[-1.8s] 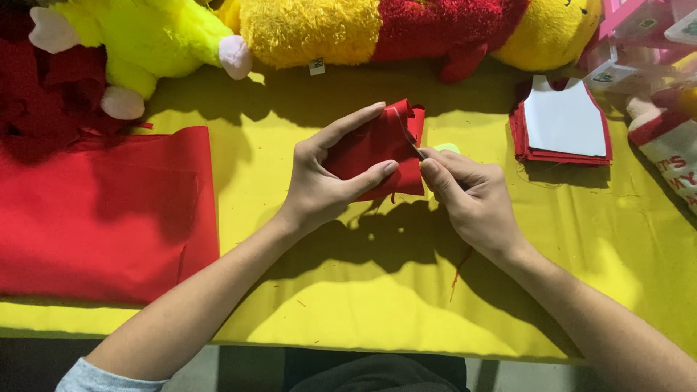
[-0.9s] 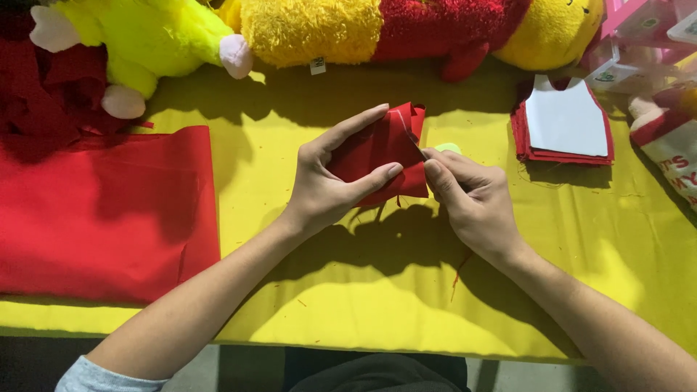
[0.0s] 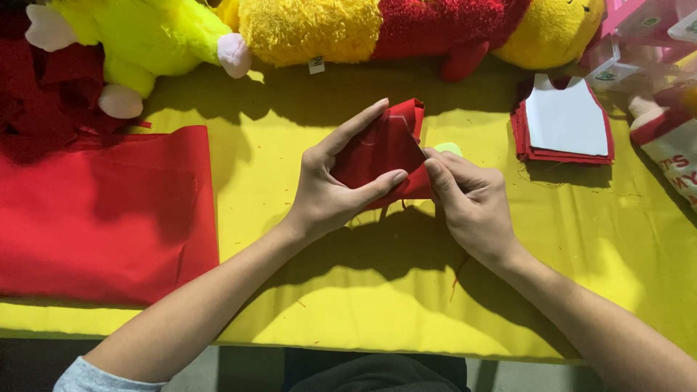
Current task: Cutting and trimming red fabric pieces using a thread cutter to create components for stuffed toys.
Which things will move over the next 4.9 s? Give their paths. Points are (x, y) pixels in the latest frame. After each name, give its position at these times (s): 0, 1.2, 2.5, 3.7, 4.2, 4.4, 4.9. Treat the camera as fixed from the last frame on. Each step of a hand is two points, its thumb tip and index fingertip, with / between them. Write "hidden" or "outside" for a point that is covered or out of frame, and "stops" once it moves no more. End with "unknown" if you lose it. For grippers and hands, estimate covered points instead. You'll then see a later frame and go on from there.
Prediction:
small red fabric piece with chalk outline: (383, 152) (389, 158) (388, 160) (384, 159) (380, 158) (377, 166) (376, 158)
black and red thread cutter: (423, 154) (428, 153) (427, 153) (438, 157) (429, 155) (423, 170) (433, 174)
left hand: (403, 174)/(381, 98) (411, 183)/(391, 106) (411, 183)/(394, 108) (378, 136)/(376, 106) (385, 149)/(379, 109) (384, 155)/(383, 124) (387, 171)/(390, 127)
right hand: (427, 161)/(411, 153) (428, 160)/(414, 149) (430, 160)/(411, 165) (423, 167)/(422, 174) (435, 158)/(418, 164) (431, 158)/(429, 202) (435, 159)/(435, 202)

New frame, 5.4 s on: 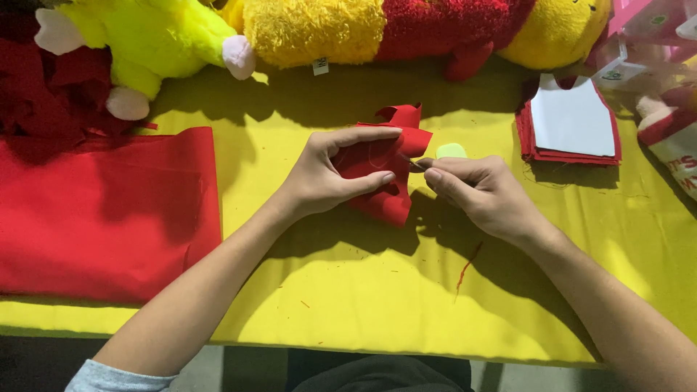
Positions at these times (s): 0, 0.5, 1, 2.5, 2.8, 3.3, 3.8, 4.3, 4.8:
small red fabric piece with chalk outline: (381, 161) (381, 161) (381, 160) (382, 159) (390, 190) (401, 177) (410, 151) (410, 144) (409, 153)
black and red thread cutter: (424, 169) (422, 168) (423, 168) (435, 153) (461, 165) (471, 153) (485, 142) (488, 141) (494, 138)
left hand: (392, 177)/(399, 130) (392, 178)/(398, 131) (393, 178)/(400, 130) (388, 157)/(382, 92) (402, 215)/(413, 120) (404, 204)/(391, 88) (382, 150)/(344, 83) (366, 126)/(345, 87) (381, 146)/(376, 96)
right hand: (434, 172)/(415, 181) (431, 172)/(413, 170) (432, 174)/(414, 161) (445, 154)/(431, 196) (436, 172)/(440, 161) (432, 163)/(447, 164) (446, 146)/(454, 148) (455, 142)/(460, 147) (467, 135)/(468, 141)

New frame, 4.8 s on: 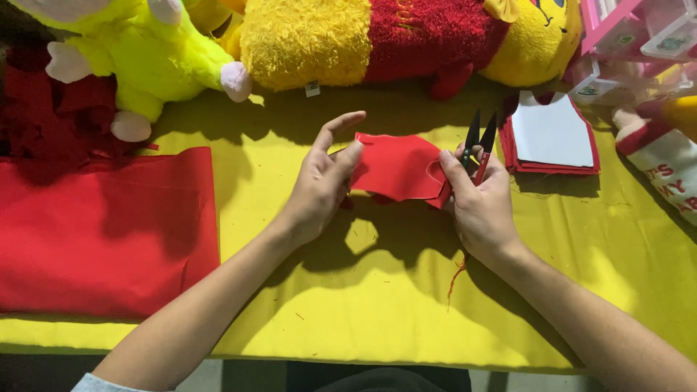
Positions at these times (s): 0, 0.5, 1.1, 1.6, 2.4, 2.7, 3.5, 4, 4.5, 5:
small red fabric piece with chalk outline: (397, 167) (408, 156) (397, 146) (410, 157) (402, 162) (405, 158) (405, 155) (406, 152) (405, 152) (396, 149)
black and red thread cutter: (478, 151) (498, 140) (483, 143) (436, 198) (416, 203) (394, 188) (403, 184) stops
left hand: (370, 161)/(365, 115) (357, 160)/(350, 108) (351, 141)/(356, 134) (386, 191)/(389, 188) (374, 172)/(379, 153) (378, 163)/(379, 142) (369, 158)/(370, 136) (376, 166)/(378, 142) (378, 168)/(380, 136) (364, 155)/(371, 130)
right hand: (452, 149)/(454, 155) (467, 144)/(472, 147) (450, 142)/(455, 146) (408, 198)/(407, 172) (418, 198)/(405, 178) (410, 191)/(393, 209) (418, 183)/(421, 226) (410, 182)/(420, 226) (404, 184)/(416, 232) (411, 185)/(405, 221)

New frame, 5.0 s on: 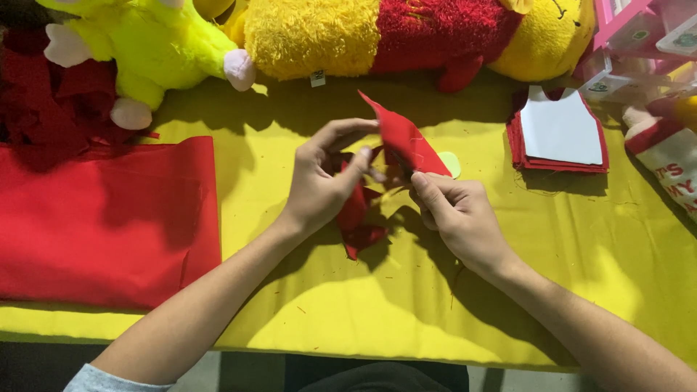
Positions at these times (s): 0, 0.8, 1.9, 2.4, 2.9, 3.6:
small red fabric piece with chalk outline: (403, 143) (373, 130) (394, 118) (406, 91) (394, 107) (404, 99)
black and red thread cutter: (406, 176) (452, 162) (449, 127) (467, 115) (454, 128) (459, 120)
left hand: (370, 148)/(377, 122) (349, 137)/(363, 124) (416, 148)/(411, 102) (391, 125)/(375, 73) (404, 122)/(395, 96) (406, 121)/(403, 108)
right hand: (416, 179)/(409, 216) (428, 162)/(427, 170) (413, 128)/(425, 138) (422, 108)/(438, 126) (411, 126)/(428, 139) (419, 120)/(430, 130)

